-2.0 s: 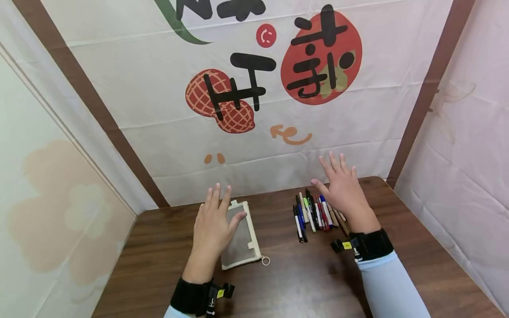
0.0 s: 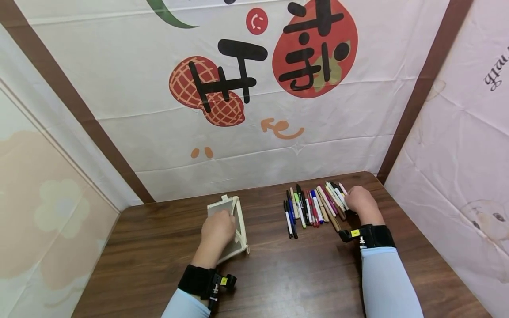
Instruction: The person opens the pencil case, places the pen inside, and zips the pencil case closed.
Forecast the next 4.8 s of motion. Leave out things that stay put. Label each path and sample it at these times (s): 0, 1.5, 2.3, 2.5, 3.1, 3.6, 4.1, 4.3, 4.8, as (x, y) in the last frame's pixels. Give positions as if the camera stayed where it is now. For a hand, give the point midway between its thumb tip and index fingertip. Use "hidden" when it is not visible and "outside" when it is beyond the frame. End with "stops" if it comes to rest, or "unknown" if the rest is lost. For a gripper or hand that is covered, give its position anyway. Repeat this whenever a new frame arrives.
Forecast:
mesh zipper pencil case: (228, 229) (229, 218) (236, 218) (238, 219) (242, 221) stops
pale pink pen: (344, 192) (322, 173) (260, 193) (252, 200) (245, 213) hidden hidden hidden hidden
left hand: (221, 222) (213, 211) (220, 210) (221, 211) (225, 212) (224, 212) stops
right hand: (338, 200) (310, 177) (250, 192) (241, 198) (236, 207) (248, 199) (272, 184) (285, 181) (307, 185)

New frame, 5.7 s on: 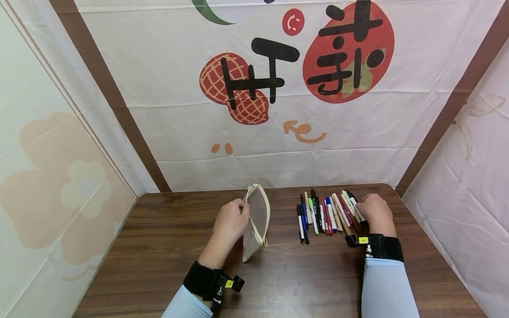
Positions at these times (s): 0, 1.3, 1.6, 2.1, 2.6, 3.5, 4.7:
yellow and black pen: hidden (362, 205) (362, 205) (362, 201) (353, 192) (316, 187) (261, 213)
right hand: (351, 204) (351, 208) (353, 208) (351, 201) (345, 190) (305, 183) (251, 208)

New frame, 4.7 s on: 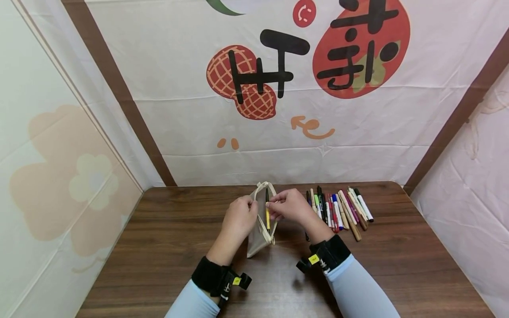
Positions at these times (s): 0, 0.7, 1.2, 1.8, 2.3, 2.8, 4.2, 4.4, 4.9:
right hand: (257, 205) (278, 192) (307, 182) (334, 186) (352, 193) (358, 199) (353, 210) (354, 210) (355, 201)

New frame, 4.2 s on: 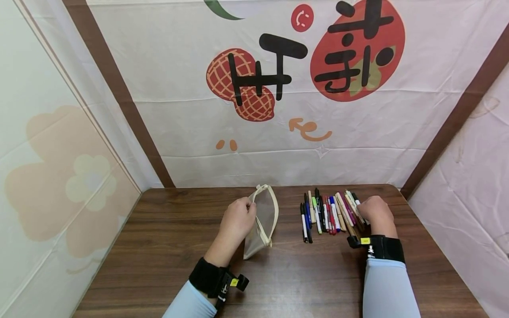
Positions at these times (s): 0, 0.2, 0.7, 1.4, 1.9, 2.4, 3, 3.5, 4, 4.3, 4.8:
white marker with black cap: (360, 207) (360, 206) (363, 204) (343, 189) (319, 190) (287, 203) (273, 215) hidden hidden hidden hidden
right hand: (351, 212) (352, 211) (352, 203) (333, 184) (309, 183) (277, 197) (262, 209) (265, 206) (287, 195) (306, 190) (329, 189)

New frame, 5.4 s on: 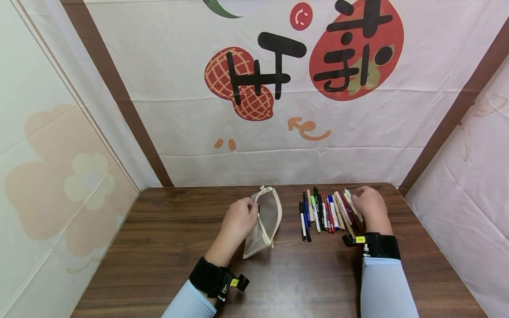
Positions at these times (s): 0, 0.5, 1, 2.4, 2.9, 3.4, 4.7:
pale green pen: (353, 206) (352, 203) (352, 202) (354, 203) (355, 199) (349, 191) (305, 191)
right hand: (346, 193) (347, 199) (343, 203) (347, 208) (344, 203) (337, 193) (294, 191)

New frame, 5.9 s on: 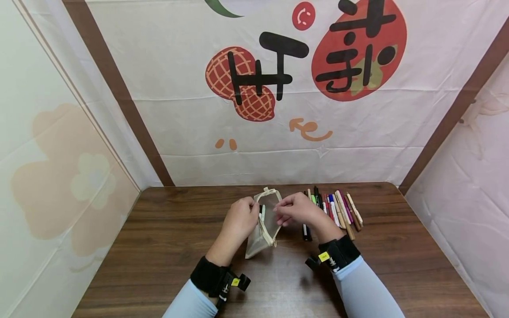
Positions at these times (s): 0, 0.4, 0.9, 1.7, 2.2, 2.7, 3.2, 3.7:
right hand: (265, 210) (276, 203) (298, 192) (326, 189) (341, 194) (346, 201) (345, 204) (344, 207)

